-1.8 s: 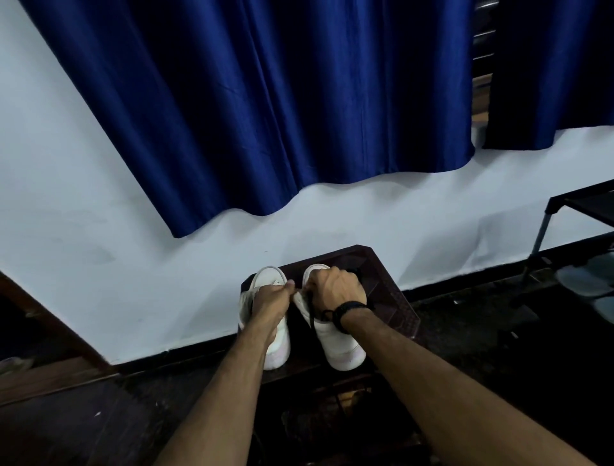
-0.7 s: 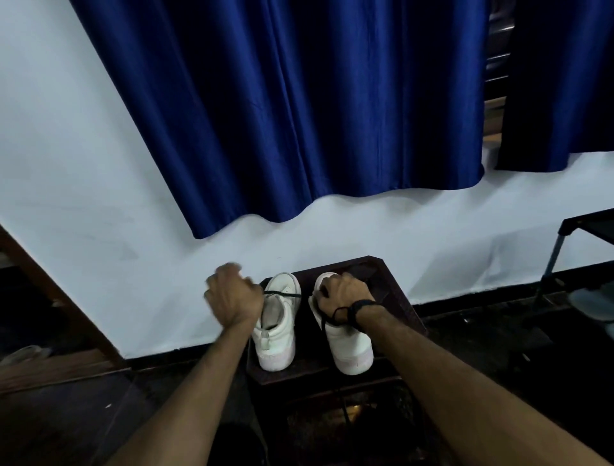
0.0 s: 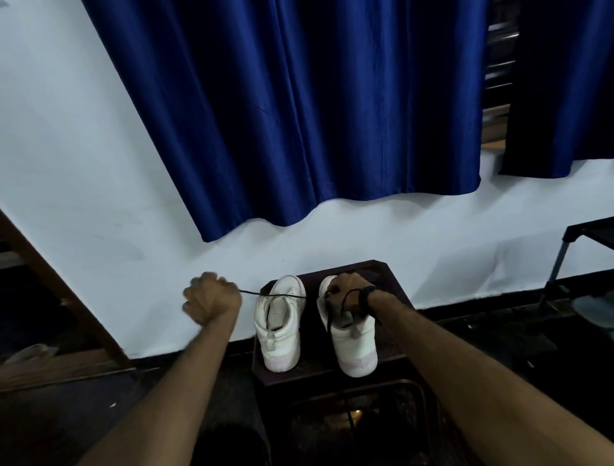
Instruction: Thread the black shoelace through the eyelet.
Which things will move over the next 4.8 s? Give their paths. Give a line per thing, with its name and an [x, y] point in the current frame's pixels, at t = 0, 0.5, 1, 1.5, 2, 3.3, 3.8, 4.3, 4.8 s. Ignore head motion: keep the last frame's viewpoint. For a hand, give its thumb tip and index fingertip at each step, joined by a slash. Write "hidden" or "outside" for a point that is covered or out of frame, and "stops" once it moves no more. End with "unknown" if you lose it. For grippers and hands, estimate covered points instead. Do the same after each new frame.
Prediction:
black shoelace: [280, 295] [328, 304] [282, 283] [331, 297] [331, 294] [338, 302] [336, 292] stops
left hand: [217, 284]/[210, 279] [301, 290]/[302, 296] [225, 276]/[229, 277] [313, 294]/[318, 294] [304, 298]/[304, 298] [364, 257]/[373, 263] [290, 267]/[281, 256] [320, 270]/[327, 280] [323, 288]/[326, 287]
right hand: [333, 296]/[333, 304] [337, 286]/[340, 285] [355, 293]/[353, 273] [357, 292]/[355, 282] [339, 297]/[339, 285] [347, 268]/[352, 282] [366, 269]/[368, 283] [353, 281]/[355, 275] [348, 285]/[353, 290]

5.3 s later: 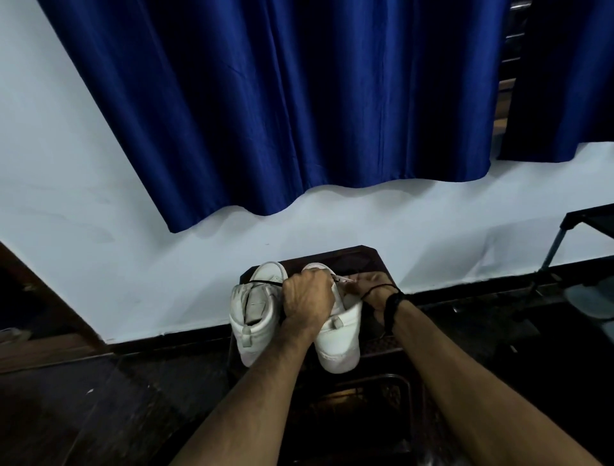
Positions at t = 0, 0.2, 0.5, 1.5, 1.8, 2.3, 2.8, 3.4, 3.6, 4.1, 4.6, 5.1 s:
black shoelace: [269, 282] [270, 282] [272, 283] [271, 281] [269, 282] [271, 281] [271, 281] [273, 282] [271, 281] [340, 282] [337, 281] [327, 282]
left hand: [327, 276]/[325, 277] [325, 277]/[321, 276] [331, 278]/[325, 276] [331, 279]/[326, 283] [331, 282]/[327, 282] [328, 283]/[328, 286] [333, 273]/[325, 277] [336, 275]/[329, 279] [336, 274]/[326, 280] [334, 283]/[325, 277] [312, 298]/[301, 271] [309, 300]/[300, 275]
right hand: [333, 285]/[338, 289] [334, 286]/[337, 287] [335, 284]/[338, 284] [339, 286]/[335, 279] [342, 286]/[339, 281] [336, 285]/[336, 280] [341, 284]/[341, 286] [375, 263]/[371, 262] [363, 272]/[355, 277] [376, 272]/[385, 272] [380, 239]/[376, 243] [368, 271]/[362, 277]

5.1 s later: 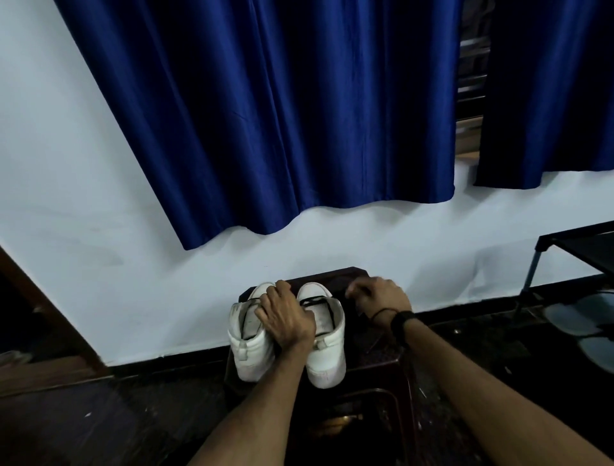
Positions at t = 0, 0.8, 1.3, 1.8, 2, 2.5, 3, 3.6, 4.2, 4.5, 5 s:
black shoelace: [317, 300] [315, 301] [334, 272] [338, 291] [328, 300] [323, 269] [318, 299] [315, 296] [313, 301] stops
left hand: [300, 317]/[292, 294] [299, 316]/[296, 295] [321, 290]/[323, 285] [287, 284]/[287, 300] [292, 280]/[291, 295] [309, 272]/[298, 278] [303, 310]/[303, 300] [300, 313]/[299, 309] [299, 310]/[300, 307] [296, 311]/[294, 308] [285, 310]/[289, 316]
right hand: [353, 289]/[348, 294] [359, 275]/[355, 284] [338, 245]/[325, 250] [368, 258]/[357, 257] [363, 305]/[369, 306] [342, 272]/[333, 276] [335, 297]/[343, 310] [332, 292]/[346, 306] [330, 275]/[331, 283] [316, 263]/[303, 267] [326, 288]/[316, 287]

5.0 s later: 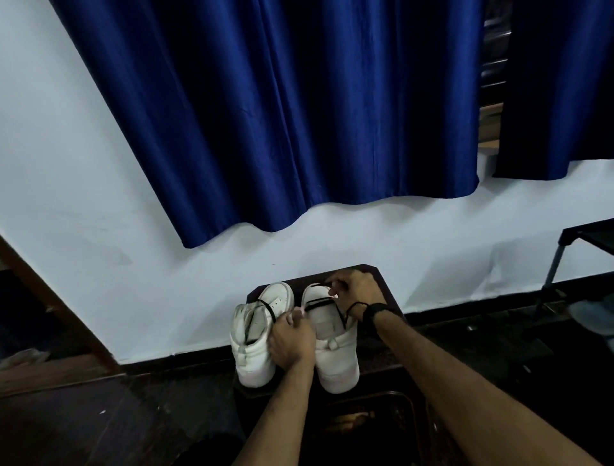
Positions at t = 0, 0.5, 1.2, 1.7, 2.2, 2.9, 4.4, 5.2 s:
black shoelace: [319, 302] [314, 304] [312, 307] [310, 309] [307, 310] [307, 312] [306, 312] [315, 313]
left hand: [294, 310]/[298, 316] [282, 304]/[291, 316] [282, 301]/[297, 321] [284, 301]/[295, 317] [284, 301]/[294, 317] [286, 303]/[294, 316] [283, 305]/[301, 323] [303, 322]/[307, 318]
right hand: [337, 287]/[326, 287] [329, 296]/[324, 296] [327, 299]/[324, 300] [313, 299]/[315, 300] [316, 317]/[320, 316] [317, 315]/[321, 315] [311, 301]/[311, 303] [317, 301]/[318, 299]

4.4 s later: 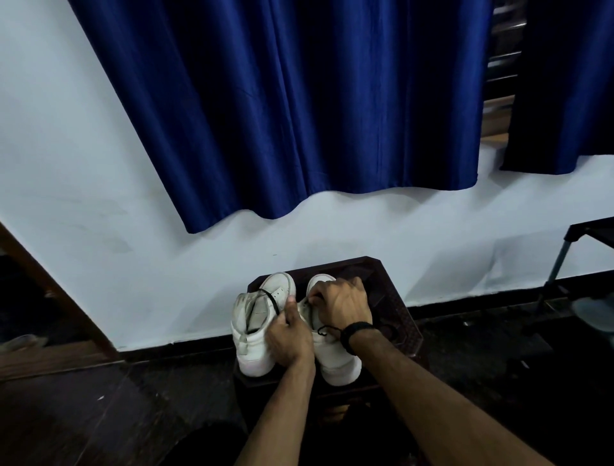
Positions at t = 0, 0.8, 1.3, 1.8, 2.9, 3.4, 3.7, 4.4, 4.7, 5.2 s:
black shoelace: [309, 302] [317, 303] [290, 288] [281, 306] [271, 295] [265, 297] [285, 297] [294, 296] stops
white sneaker: [258, 325] [258, 325] [258, 325] [258, 325] [258, 325] [258, 325] [258, 325] [281, 334] [279, 335] [271, 337]
left hand: [286, 295]/[303, 314] [305, 313]/[309, 308] [266, 281]/[267, 272] [273, 292]/[261, 291] [219, 303]/[230, 303] [204, 303]/[208, 300] [261, 286]/[263, 267] [299, 297]/[305, 299] [305, 309]/[294, 302] [297, 330]/[285, 308]
right hand: [314, 291]/[313, 293] [320, 292]/[321, 290] [333, 316]/[334, 306] [338, 310]/[336, 297] [338, 317]/[339, 297] [330, 317]/[341, 295] [333, 322]/[340, 298] [342, 316]/[338, 297] [337, 298]/[336, 275] [341, 295]/[340, 272]

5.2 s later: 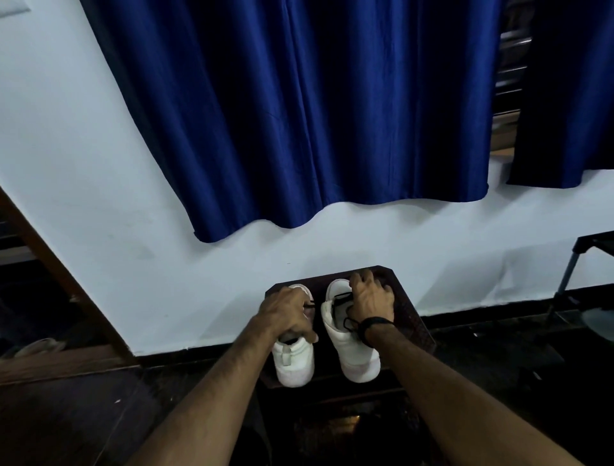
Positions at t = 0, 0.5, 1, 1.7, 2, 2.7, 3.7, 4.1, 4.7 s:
black shoelace: [313, 305] [301, 302] [339, 297] [315, 277] [334, 252] [328, 290] [296, 306] stops
left hand: [317, 334]/[305, 313] [270, 295]/[260, 301] [327, 301]/[328, 305] [328, 240]/[337, 241] [295, 245]/[300, 240] [327, 265]/[323, 280] [353, 294]/[347, 295] [358, 292]/[351, 293] [363, 294]/[356, 294]
right hand: [357, 302]/[355, 280] [358, 301]/[358, 285] [359, 316]/[359, 300] [328, 266]/[314, 287] [372, 249]/[369, 266] [372, 284]/[375, 291] [365, 297]/[365, 298] stops

